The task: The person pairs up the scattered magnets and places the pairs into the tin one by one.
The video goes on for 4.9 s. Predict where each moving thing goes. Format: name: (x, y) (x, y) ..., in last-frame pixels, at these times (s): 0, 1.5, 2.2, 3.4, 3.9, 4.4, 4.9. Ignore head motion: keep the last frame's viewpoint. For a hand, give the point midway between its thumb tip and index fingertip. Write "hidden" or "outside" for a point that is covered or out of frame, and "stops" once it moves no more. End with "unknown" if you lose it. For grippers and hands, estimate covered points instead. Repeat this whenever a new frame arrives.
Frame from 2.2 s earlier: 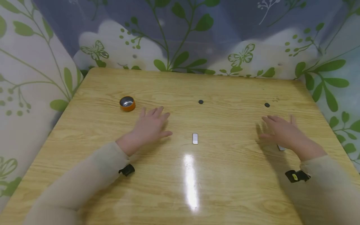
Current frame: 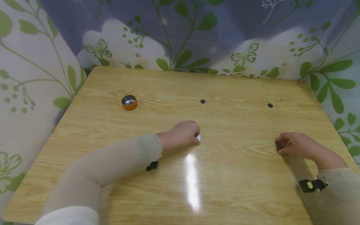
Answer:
silver rectangular magnet: (199, 138) (207, 141) (212, 143) (222, 146) (224, 146) stops
silver rectangular magnet: (278, 146) (272, 147) (268, 148) (265, 148) stops
left hand: (196, 140) (204, 142) (209, 144) (218, 146) (220, 147) stops
right hand: (272, 146) (266, 147) (263, 147) (260, 148) stops

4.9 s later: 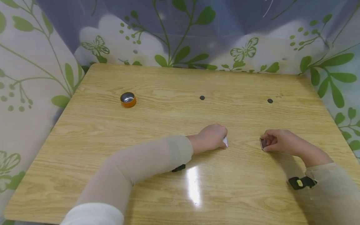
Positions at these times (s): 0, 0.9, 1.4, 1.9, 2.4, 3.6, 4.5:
silver rectangular magnet: (226, 142) (230, 142) (233, 142) (236, 142) (238, 143) (247, 144) (244, 143)
silver rectangular magnet: (263, 144) (258, 143) (256, 143) (256, 144) (254, 144) (250, 144) (250, 143)
left hand: (222, 143) (226, 143) (228, 143) (231, 143) (233, 143) (240, 143) (210, 138)
right hand: (258, 144) (254, 144) (252, 144) (251, 143) (250, 143) (246, 144) (246, 144)

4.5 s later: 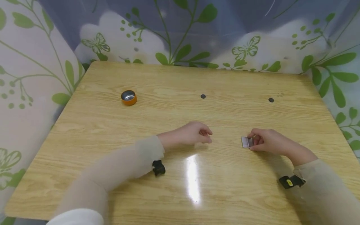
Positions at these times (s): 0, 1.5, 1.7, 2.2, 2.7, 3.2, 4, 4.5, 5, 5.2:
silver rectangular magnet: (245, 142) (244, 142) (244, 142) (244, 142) (244, 141) (244, 143) (247, 139) (249, 138) (245, 131) (243, 127)
silver rectangular magnet: (250, 142) (250, 142) (250, 142) (250, 143) (249, 141) (250, 143) (252, 141) (254, 141) (249, 135) (245, 132)
left hand: (210, 137) (125, 101) (127, 96) (131, 98) (132, 98) (134, 100) stops
right hand: (246, 143) (246, 143) (246, 143) (243, 141) (244, 141) (244, 143) (245, 141) (249, 134) (248, 130) (245, 127)

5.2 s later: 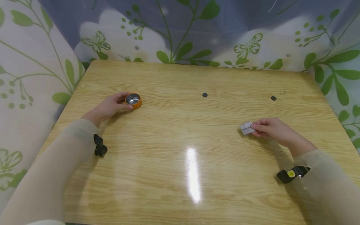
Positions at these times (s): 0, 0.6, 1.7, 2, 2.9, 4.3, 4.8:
silver rectangular magnet: (246, 126) (234, 120) (220, 115) (213, 114) (198, 110) (181, 103) (177, 101)
silver rectangular magnet: (248, 131) (235, 125) (221, 120) (214, 119) (199, 115) (182, 108) (178, 107)
right hand: (248, 126) (237, 121) (223, 117) (217, 116) (203, 112) (186, 106) (181, 104)

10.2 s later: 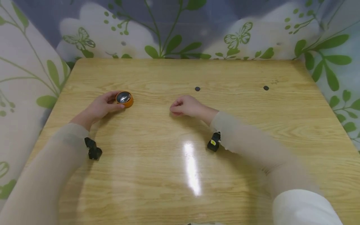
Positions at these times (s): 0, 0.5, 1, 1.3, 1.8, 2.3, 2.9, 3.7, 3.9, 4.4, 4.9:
black round magnet: (266, 88) (266, 88) (266, 88) (266, 88) (266, 88) (266, 88) (266, 88) (266, 88) (266, 89) (263, 90) (259, 92)
left hand: (127, 100) (127, 99) (122, 99) (122, 102) (145, 107) (165, 107) (187, 97) (196, 90) (196, 90) (198, 91) (200, 94)
right hand: (171, 110) (191, 111) (210, 111) (219, 111) (235, 108) (252, 104) (265, 95) (261, 89) (261, 89) (259, 91) (255, 93)

